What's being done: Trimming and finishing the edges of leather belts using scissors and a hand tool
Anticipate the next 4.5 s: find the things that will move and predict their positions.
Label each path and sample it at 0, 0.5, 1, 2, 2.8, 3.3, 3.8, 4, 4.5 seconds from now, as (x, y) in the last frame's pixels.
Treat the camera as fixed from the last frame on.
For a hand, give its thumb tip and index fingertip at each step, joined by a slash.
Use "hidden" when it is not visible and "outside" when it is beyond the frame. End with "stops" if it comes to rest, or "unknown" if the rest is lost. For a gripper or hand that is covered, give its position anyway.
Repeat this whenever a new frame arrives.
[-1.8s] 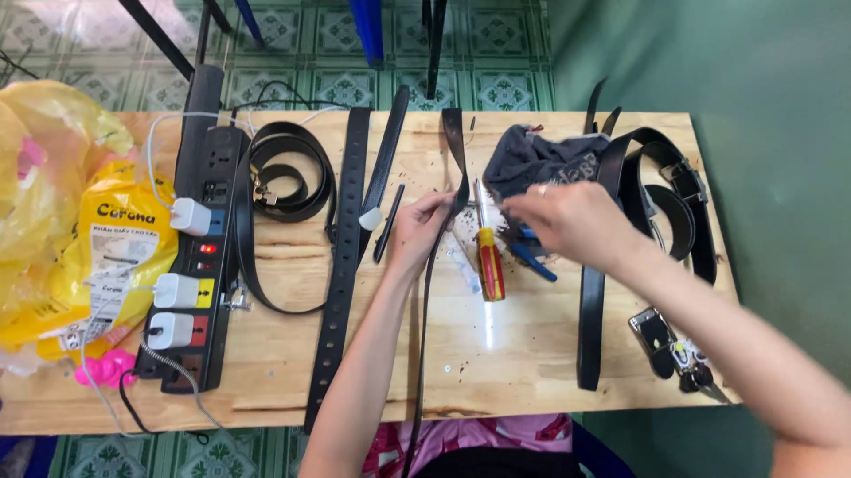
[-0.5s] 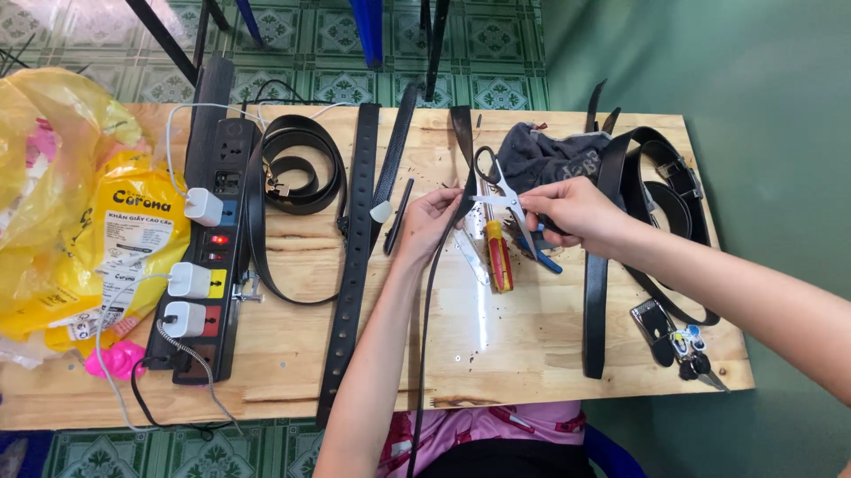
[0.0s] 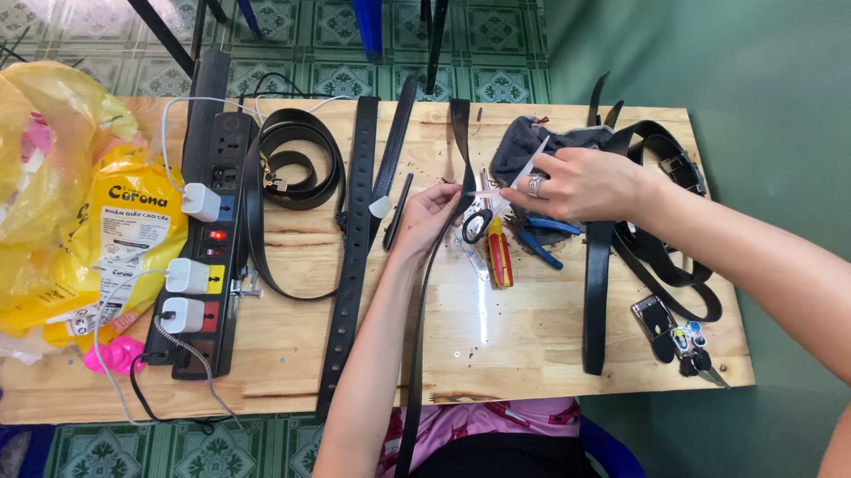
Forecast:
long black leather belt strap: (431, 259) (435, 261) (431, 259) (432, 257) (432, 256) (450, 264) (456, 261) (457, 258) (458, 249)
black-handled scissors: (500, 195) (510, 197) (510, 199) (510, 195) (521, 194) (531, 208) (569, 183) (572, 170) (555, 175)
left hand: (466, 191)/(467, 188) (468, 192)/(470, 188) (468, 195)/(470, 191) (466, 187)/(468, 181) (469, 193)/(470, 182) (493, 209)/(489, 190) (483, 196)/(483, 186) (480, 195)/(481, 186) (489, 196)/(482, 193)
right hand: (528, 193)/(515, 191) (524, 203)/(509, 197) (530, 198)/(529, 194) (525, 215)/(520, 201) (540, 203)/(542, 206) (551, 225)/(540, 221) (602, 215)/(589, 200) (589, 193)/(585, 170) (539, 204)/(538, 203)

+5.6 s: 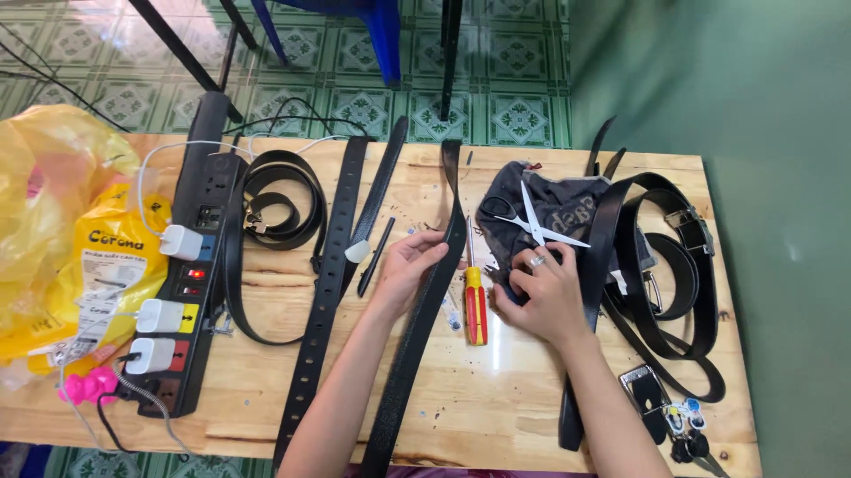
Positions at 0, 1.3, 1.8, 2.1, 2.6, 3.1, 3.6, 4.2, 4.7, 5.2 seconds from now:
blue-handled flush cutters: (513, 285) (504, 278) (503, 280) (501, 280) (497, 283) (503, 270) (506, 267) (500, 276) stops
left hand: (452, 247)/(451, 234) (465, 285)/(466, 258) (469, 287)/(470, 260) (467, 279)/(468, 256) (461, 267)/(468, 254) (458, 268)/(464, 252) (460, 268)/(463, 250) (467, 278)/(468, 254) stops
right hand: (494, 283)/(522, 296) (494, 283)/(498, 273) (492, 284)/(507, 286) (489, 281)/(508, 291) (504, 273)/(509, 292) (491, 274)/(503, 281) (494, 272)/(511, 278) (488, 278)/(503, 283) stops

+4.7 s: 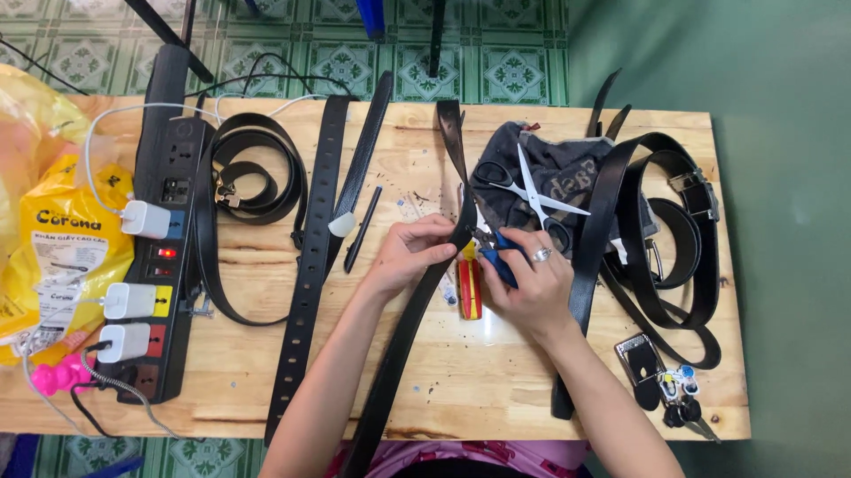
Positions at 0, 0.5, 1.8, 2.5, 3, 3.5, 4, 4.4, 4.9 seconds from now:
blue-handled flush cutters: (497, 251) (494, 251) (495, 251) (496, 256) (488, 262) (498, 269) (484, 280) (523, 254) (520, 253)
left hand: (463, 254)/(465, 231) (459, 250)/(461, 228) (457, 248)/(460, 228) (455, 242)/(461, 227) (456, 239)/(464, 227) (454, 238)/(469, 231) (451, 234)/(464, 224) (445, 234)/(458, 222) (439, 232)/(454, 219)
right hand: (483, 256)/(501, 261) (482, 253)/(500, 259) (481, 251)/(500, 256) (486, 251)/(494, 265) (501, 244)/(494, 263) (507, 247)/(487, 249) (495, 247)/(506, 293) (544, 235)/(529, 270) (509, 248)/(527, 243)

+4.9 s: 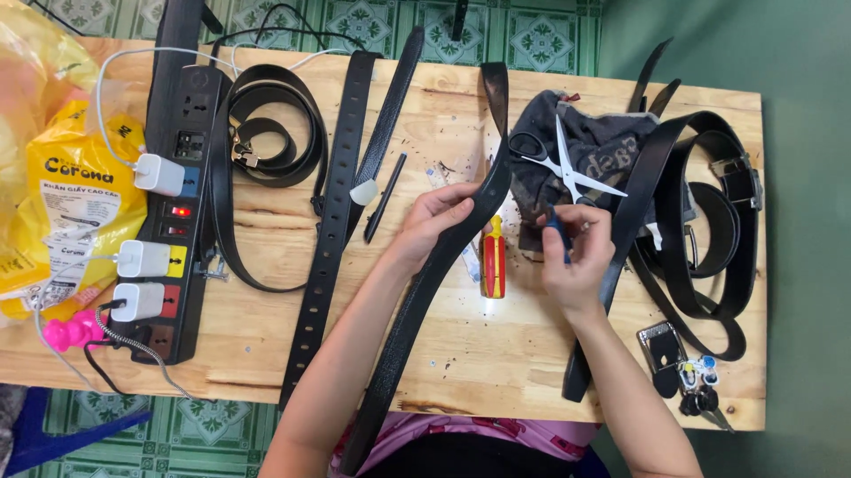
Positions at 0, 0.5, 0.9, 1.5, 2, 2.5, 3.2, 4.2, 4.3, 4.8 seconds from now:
blue-handled flush cutters: (556, 231) (526, 231) (530, 225) (534, 224) (532, 226) (530, 229) (529, 232) (529, 235) (530, 234) (523, 238)
left hand: (473, 204)/(488, 191) (480, 206)/(486, 182) (475, 203)/(478, 177) (476, 202)/(477, 178) (482, 206)/(487, 190) (486, 223)/(489, 204) stops
right hand: (545, 225)/(565, 221) (508, 233)/(529, 233) (511, 226)/(532, 230) (521, 222)/(540, 229) (518, 226)/(539, 221) (516, 226)/(538, 210) (517, 229)/(532, 212) (515, 228)/(531, 208) (514, 229)/(530, 210) (510, 238)/(519, 218)

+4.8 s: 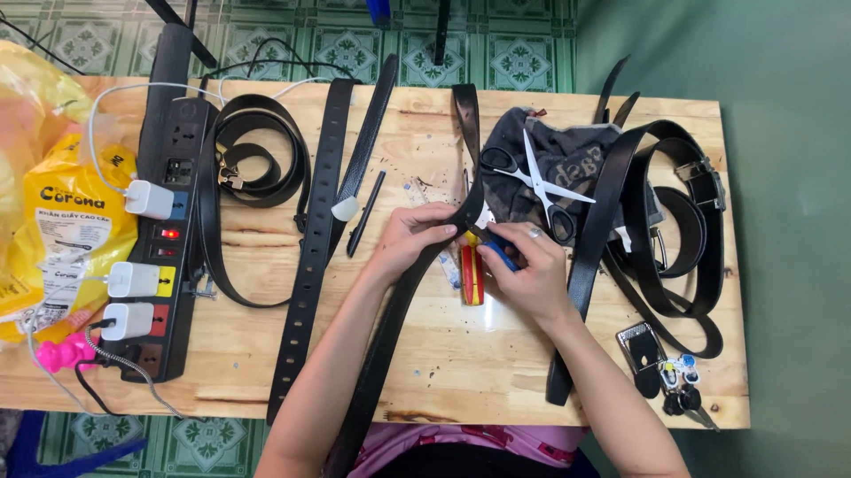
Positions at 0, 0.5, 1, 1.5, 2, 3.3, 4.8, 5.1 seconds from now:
left hand: (460, 231)/(467, 216) (458, 230)/(461, 212) (461, 232)/(463, 211) (454, 221)/(459, 212) (452, 224)/(458, 208) (424, 206)/(440, 200) (418, 209)/(430, 205) (421, 207)/(437, 199)

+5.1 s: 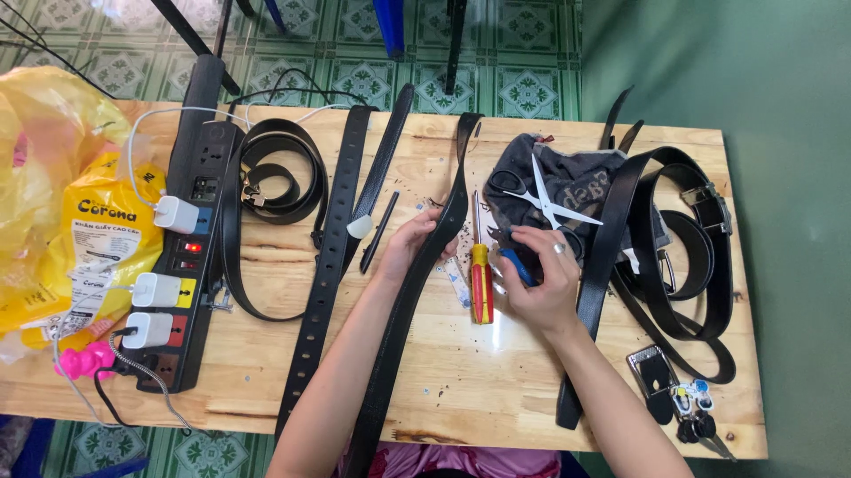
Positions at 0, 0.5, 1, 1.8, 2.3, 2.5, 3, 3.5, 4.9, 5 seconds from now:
long black leather belt strap: (416, 276) (417, 276) (418, 277) (419, 276) (418, 275) (417, 277) (415, 281) (414, 283) (432, 289) (432, 291)
left hand: (432, 226)/(448, 219) (436, 224)/(449, 220) (436, 227)/(451, 221) (434, 228)/(445, 223) (431, 228)/(444, 221) (430, 228)/(444, 222) (432, 222)/(445, 217) (433, 218)/(440, 219) (472, 244)/(464, 212) (469, 245)/(463, 210)

